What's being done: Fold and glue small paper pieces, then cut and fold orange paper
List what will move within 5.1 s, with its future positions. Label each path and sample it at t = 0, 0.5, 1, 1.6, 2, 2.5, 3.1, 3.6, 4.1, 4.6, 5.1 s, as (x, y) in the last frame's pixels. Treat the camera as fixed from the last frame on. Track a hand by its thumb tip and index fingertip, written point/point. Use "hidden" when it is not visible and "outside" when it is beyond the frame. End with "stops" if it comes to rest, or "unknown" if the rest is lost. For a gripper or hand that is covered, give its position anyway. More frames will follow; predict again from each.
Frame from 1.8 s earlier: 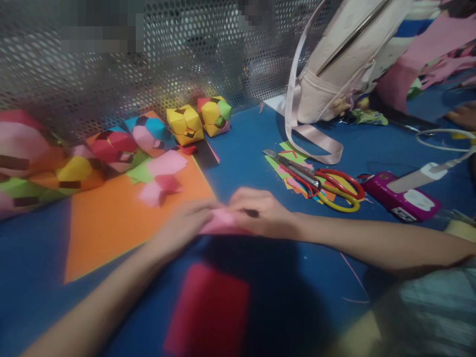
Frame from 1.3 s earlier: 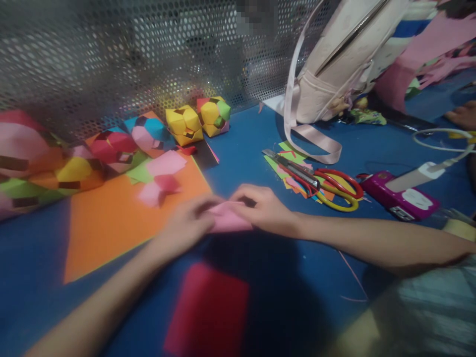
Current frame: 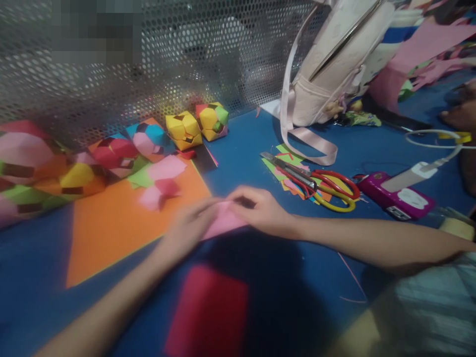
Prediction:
small pink origami paper: (224, 220) (225, 221) (223, 219) (224, 219) (229, 226) (227, 228) (230, 234) stops
left hand: (219, 206)/(224, 203) (221, 208)/(225, 209) (219, 207)/(222, 211) (217, 209)/(222, 210) (219, 213)/(226, 214) (218, 215)/(223, 218) (221, 219)/(219, 224) (221, 222)/(222, 221) (224, 212)/(226, 206) (218, 207)/(220, 214) (219, 211)/(221, 219)
right hand: (231, 206)/(227, 207) (231, 205)/(226, 210) (232, 202)/(223, 207) (230, 206)/(224, 207) (226, 210)/(226, 214) (226, 212)/(224, 215) (226, 210)/(223, 215) (227, 209)/(224, 216) (227, 205)/(225, 211) stops

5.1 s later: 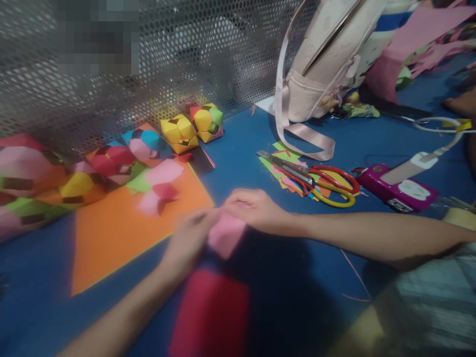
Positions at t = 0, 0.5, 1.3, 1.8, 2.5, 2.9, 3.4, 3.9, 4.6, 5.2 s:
small pink origami paper: (226, 234) (226, 235) (227, 232) (227, 233) (227, 226) (225, 228) (230, 221) stops
left hand: (217, 213)/(220, 220) (218, 214)/(220, 222) (223, 218)/(224, 224) (225, 217)/(225, 224) (220, 227)/(224, 201) (217, 212)/(216, 217) (216, 213)/(209, 220) (215, 213)/(209, 219) (214, 217)/(209, 220) (214, 219)/(213, 214)
right hand: (227, 207)/(225, 214) (226, 208)/(224, 216) (228, 209)/(227, 219) (225, 211)/(225, 216) (225, 208)/(224, 214) (225, 203)/(225, 208) (233, 206)/(232, 207) (232, 211)/(229, 206) (228, 210)/(226, 209) (225, 210)/(223, 212)

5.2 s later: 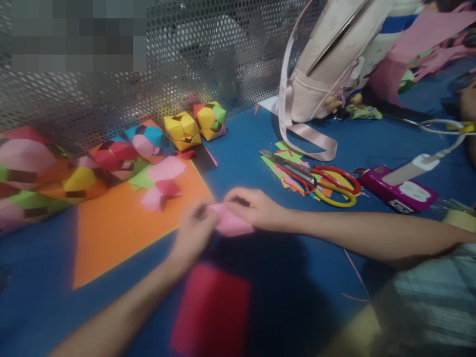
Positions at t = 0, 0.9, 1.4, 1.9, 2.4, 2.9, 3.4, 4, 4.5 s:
small pink origami paper: (231, 221) (232, 222) (232, 221) (232, 222) (231, 218) (226, 211) (226, 216) stops
left hand: (216, 216)/(215, 211) (219, 210)/(217, 213) (217, 213)/(219, 206) (218, 206)/(224, 205) (215, 206)/(216, 208) (221, 210)/(216, 207) (223, 209)/(216, 216) (219, 207)/(220, 211) (222, 206)/(225, 206)
right hand: (227, 207)/(225, 209) (224, 208)/(225, 212) (228, 205)/(224, 210) (228, 205)/(223, 211) (227, 202)/(226, 204) (230, 199)/(230, 203) (232, 202)/(236, 206) (226, 208)/(230, 210) (225, 207)/(230, 209)

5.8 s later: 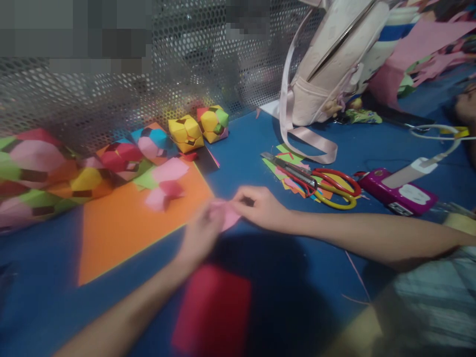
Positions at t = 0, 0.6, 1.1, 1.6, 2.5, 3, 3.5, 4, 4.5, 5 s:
left hand: (225, 209)/(226, 207) (225, 206)/(229, 208) (214, 202)/(221, 200) unknown
right hand: (232, 204)/(238, 211) (231, 206)/(239, 215) (230, 203)/(234, 209) (229, 203)/(232, 205) (230, 207)/(232, 213) (230, 209)/(234, 215) (230, 211)/(241, 219) (227, 200)/(238, 210) (229, 194)/(242, 205) (236, 202)/(253, 208)

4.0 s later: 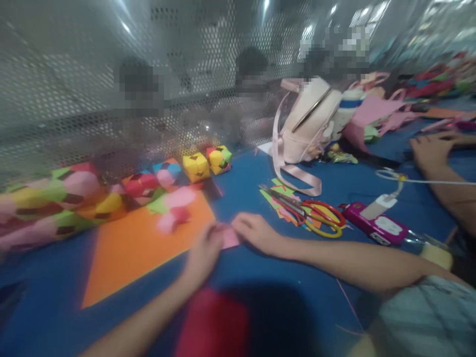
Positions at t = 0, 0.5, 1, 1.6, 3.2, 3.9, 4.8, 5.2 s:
small pink origami paper: (229, 237) (227, 235) (228, 231) (228, 229) (224, 229) (226, 219) stops
red square paper: (213, 326) (213, 326) (213, 326) (213, 326) (213, 326) (216, 351) (219, 243) (218, 248)
left hand: (219, 236)/(224, 230) (219, 234)/(225, 233) (230, 224)/(228, 229) (230, 224)/(228, 227) (205, 234)/(204, 227) (214, 331)/(228, 300) unknown
right hand: (230, 225)/(239, 235) (232, 219)/(243, 230) (238, 227)/(253, 234) (240, 229)/(255, 235) (233, 224)/(240, 230) (234, 217)/(235, 221) (233, 227)/(237, 231) (234, 226)/(238, 231)

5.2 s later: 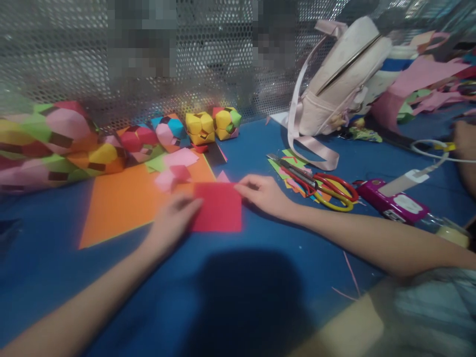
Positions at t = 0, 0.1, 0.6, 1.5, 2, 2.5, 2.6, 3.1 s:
red square paper: (216, 207) (216, 206) (226, 217) (235, 227) stops
right hand: (236, 187)/(239, 194) (239, 180)/(242, 191) (232, 202)/(234, 205) (248, 224)/(247, 229) (250, 231)/(250, 236) (250, 234)/(255, 238) stops

